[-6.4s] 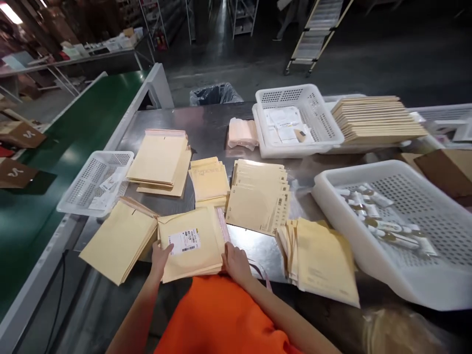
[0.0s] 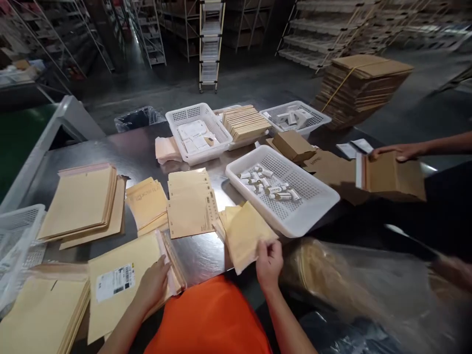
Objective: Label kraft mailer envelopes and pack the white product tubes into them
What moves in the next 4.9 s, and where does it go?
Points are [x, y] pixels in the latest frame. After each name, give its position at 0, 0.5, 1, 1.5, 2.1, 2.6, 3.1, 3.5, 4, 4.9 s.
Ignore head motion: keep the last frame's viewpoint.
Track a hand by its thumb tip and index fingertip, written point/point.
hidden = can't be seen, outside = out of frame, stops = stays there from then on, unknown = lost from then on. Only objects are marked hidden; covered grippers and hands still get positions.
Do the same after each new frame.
labeled kraft mailer envelope: [129, 280] [129, 281] [130, 278] [130, 282] [129, 279] [131, 285] [137, 286] [150, 279] [132, 287] [138, 283]
yellow Sbeauty packets: [249, 236] [192, 217] [190, 218] [188, 225] [192, 259] [180, 257] [177, 262] hidden hidden hidden
pink adhesive backing strip: hidden hidden hidden hidden hidden hidden hidden hidden [168, 244] [223, 194]
left hand: [162, 276]/[170, 266] [157, 289]/[165, 277] [156, 272]/[165, 268] [157, 272]/[163, 274] [158, 279]/[164, 279] [159, 281]/[164, 285] [168, 274]/[171, 277] [176, 271]/[182, 271] [154, 267]/[165, 251] [159, 276]/[160, 258]
right hand: [259, 239]/[260, 245] [196, 215]/[202, 203] [200, 212]/[206, 205] [198, 217]/[199, 216] [199, 238]/[200, 233] [189, 239]/[190, 238] [190, 255]/[186, 249] [180, 271]/[175, 263] [165, 257]/[164, 263] [220, 205]/[213, 209]

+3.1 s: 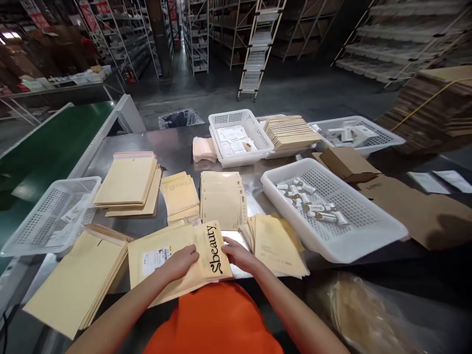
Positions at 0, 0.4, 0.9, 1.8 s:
labeled kraft mailer envelope: [168, 262] [181, 258] [163, 262] [165, 261]
pink adhesive backing strip: hidden hidden [196, 235] [264, 197]
left hand: [196, 260]/[198, 264] [205, 259]/[209, 261] [184, 250]/[194, 238] [183, 261]/[186, 245]
right hand: [220, 249]/[215, 242] [210, 260]/[205, 251] [192, 245]/[191, 250] [260, 207]/[250, 210]

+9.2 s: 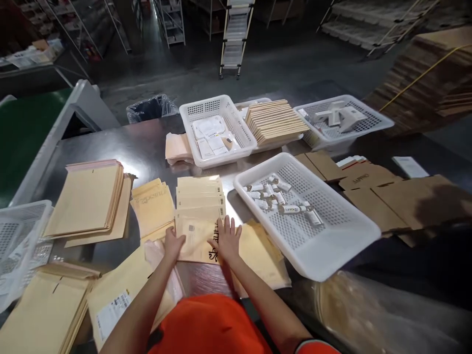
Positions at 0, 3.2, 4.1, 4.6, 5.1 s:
yellow Sbeauty packets: [199, 237] [177, 286] hidden hidden hidden
pink adhesive backing strip: hidden hidden [173, 261] [175, 271] [204, 254]
right hand: [210, 237]/[219, 220] [183, 266]/[185, 257] [175, 274]/[174, 278] [185, 273]/[188, 274] [187, 259]/[189, 262]

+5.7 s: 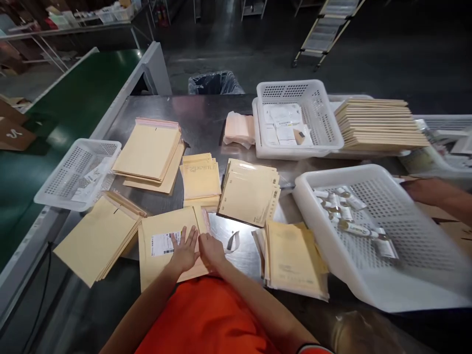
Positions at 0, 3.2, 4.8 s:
labeled kraft mailer envelope: hidden [194, 250] [188, 259]
left hand: [196, 250]/[198, 232] [187, 258]/[190, 254] [188, 241]/[194, 243]
right hand: [201, 244]/[200, 243] [331, 217]/[332, 215] [313, 283]/[309, 291]

